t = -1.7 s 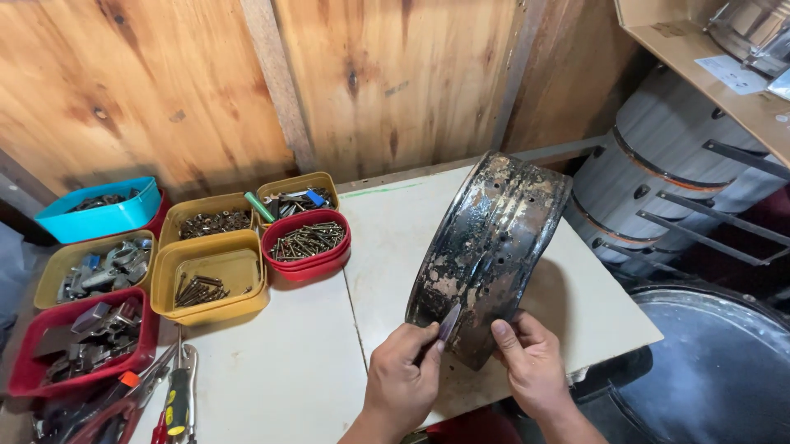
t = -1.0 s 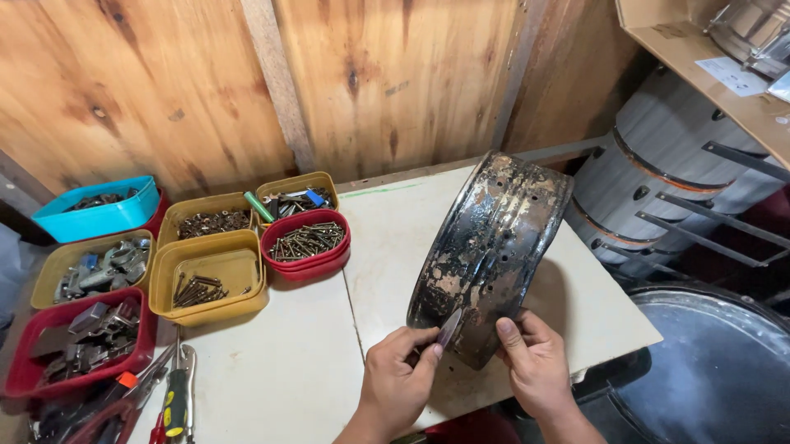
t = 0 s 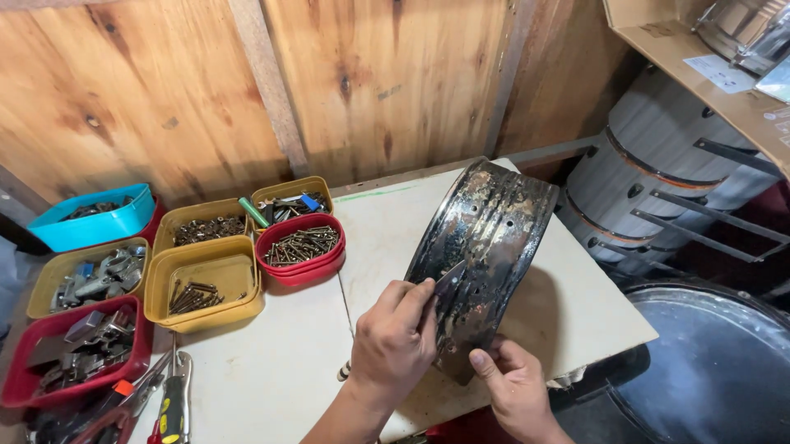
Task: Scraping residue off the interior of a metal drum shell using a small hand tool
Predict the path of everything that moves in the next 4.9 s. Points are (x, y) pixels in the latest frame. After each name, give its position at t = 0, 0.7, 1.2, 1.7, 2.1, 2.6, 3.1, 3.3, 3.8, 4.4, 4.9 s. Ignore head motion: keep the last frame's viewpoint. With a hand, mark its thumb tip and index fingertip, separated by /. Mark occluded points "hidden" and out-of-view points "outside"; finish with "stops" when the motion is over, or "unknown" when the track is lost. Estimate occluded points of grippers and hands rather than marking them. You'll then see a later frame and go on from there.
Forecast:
black metal drum shell with peeling paint: (481, 261) (483, 260) (479, 257) (476, 257) (484, 274) (483, 278) (481, 279) (480, 280) (477, 270) stops
small pointed scraping blade: (448, 279) (453, 284) (457, 290) (478, 318) (451, 302) (447, 318) (448, 322) (452, 335) (446, 317) (463, 344) (459, 337)
left hand: (432, 299)/(431, 278) (440, 301)/(441, 290) (446, 312)/(445, 295) (462, 335)/(461, 318) (439, 325)/(435, 306) (438, 345)/(436, 318) (438, 351)/(437, 322) (442, 360)/(441, 331) (436, 344)/(435, 317) (441, 370)/(456, 348) (446, 366)/(453, 341)
right hand: (474, 353)/(468, 342) (476, 351)/(470, 344) (477, 342)/(469, 334) (476, 346)/(470, 339) (527, 305)/(506, 295) (528, 300)/(508, 283) (526, 306)/(507, 285) (528, 305)/(504, 290) (509, 317)/(492, 316) (508, 319)/(490, 310) (508, 318)/(493, 317)

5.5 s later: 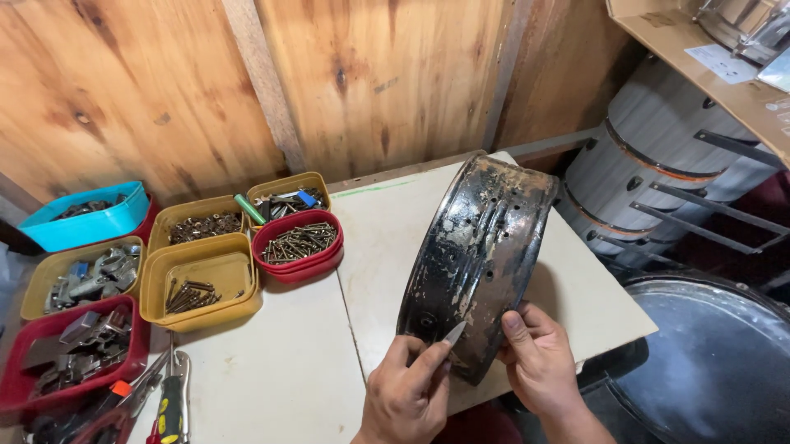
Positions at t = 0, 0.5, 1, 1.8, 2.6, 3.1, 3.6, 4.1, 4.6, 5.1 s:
small pointed scraping blade: (453, 335) (450, 321) (458, 283) (445, 359) (454, 330) (467, 331) (467, 339) (460, 330) (462, 328) (482, 344)
left hand: (444, 363)/(446, 340) (442, 347)/(442, 324) (450, 306)/(449, 282) (428, 391)/(435, 374) (440, 348)/(446, 326) (451, 353)/(454, 325) (456, 357)/(455, 332) (453, 353)/(455, 330) (455, 352)/(456, 329) (469, 363)/(471, 340)
right hand: (509, 315)/(491, 310) (510, 315)/(491, 304) (501, 328)/(485, 321) (531, 276)/(516, 278) (508, 318)/(502, 334) (527, 301)/(507, 310) (525, 305)/(506, 317) (522, 304)/(501, 304) (524, 300)/(500, 295) (526, 301)/(506, 305)

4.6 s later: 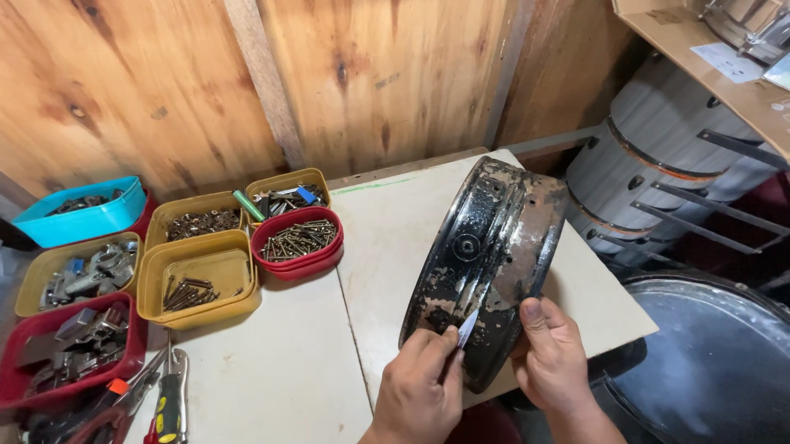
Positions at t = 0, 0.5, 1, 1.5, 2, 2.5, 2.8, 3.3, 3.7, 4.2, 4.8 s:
small pointed scraping blade: (467, 328) (488, 344) (466, 332) (482, 343) (475, 332) (461, 334) (463, 335) (463, 338) (479, 337) (464, 326) (478, 329)
left hand: (459, 352)/(460, 329) (474, 364)/(476, 341) (458, 354)/(460, 330) (462, 363)/(470, 341) (467, 357)/(469, 335) (456, 359)/(453, 338) (457, 359)/(456, 337) (458, 357)/(457, 337) (472, 358)/(471, 339) (456, 349)/(455, 324) (468, 347)/(469, 326)
right hand: (529, 301)/(504, 295) (530, 301)/(511, 305) (529, 300)/(506, 298) (534, 300)/(511, 298) (530, 304)/(513, 314) (522, 306)/(503, 308) (522, 307)/(503, 308) (523, 308)/(508, 318) (524, 303)/(505, 304) (525, 305)/(512, 319) (523, 306)/(505, 316)

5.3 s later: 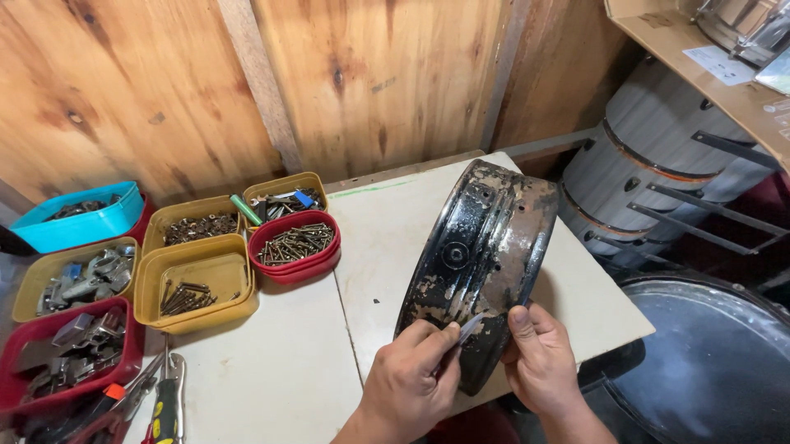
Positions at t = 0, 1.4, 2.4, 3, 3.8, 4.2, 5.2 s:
small pointed scraping blade: (469, 328) (459, 328) (460, 343) (457, 331) (465, 332) (459, 337) (465, 342)
left hand: (458, 348)/(462, 324) (449, 352)/(453, 331) (451, 366)/(451, 344) (447, 353)/(450, 330) (451, 353)/(456, 341) (444, 358)/(452, 344) (438, 364)/(453, 339)
right hand: (516, 308)/(498, 316) (516, 308)/(499, 314) (515, 307)/(497, 309) (497, 322)/(482, 314) (458, 334)/(465, 334) (463, 337)/(466, 332) (479, 366)/(466, 336)

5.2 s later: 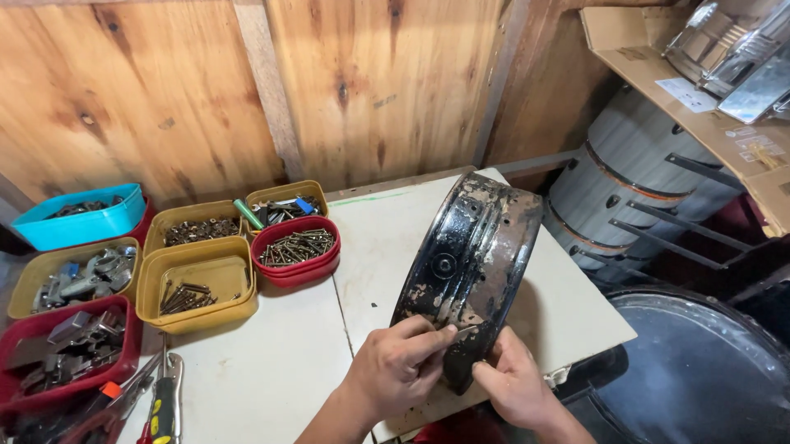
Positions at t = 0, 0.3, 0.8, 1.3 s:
small pointed scraping blade: (465, 333) (476, 359) (422, 292) (431, 308)
left hand: (440, 354)/(455, 330) (448, 374)/(468, 353) (405, 320)/(414, 286) (418, 335)/(423, 302)
right hand: (476, 361)/(464, 334) (476, 358)/(470, 324) (470, 339)/(473, 299) (474, 332)/(478, 303)

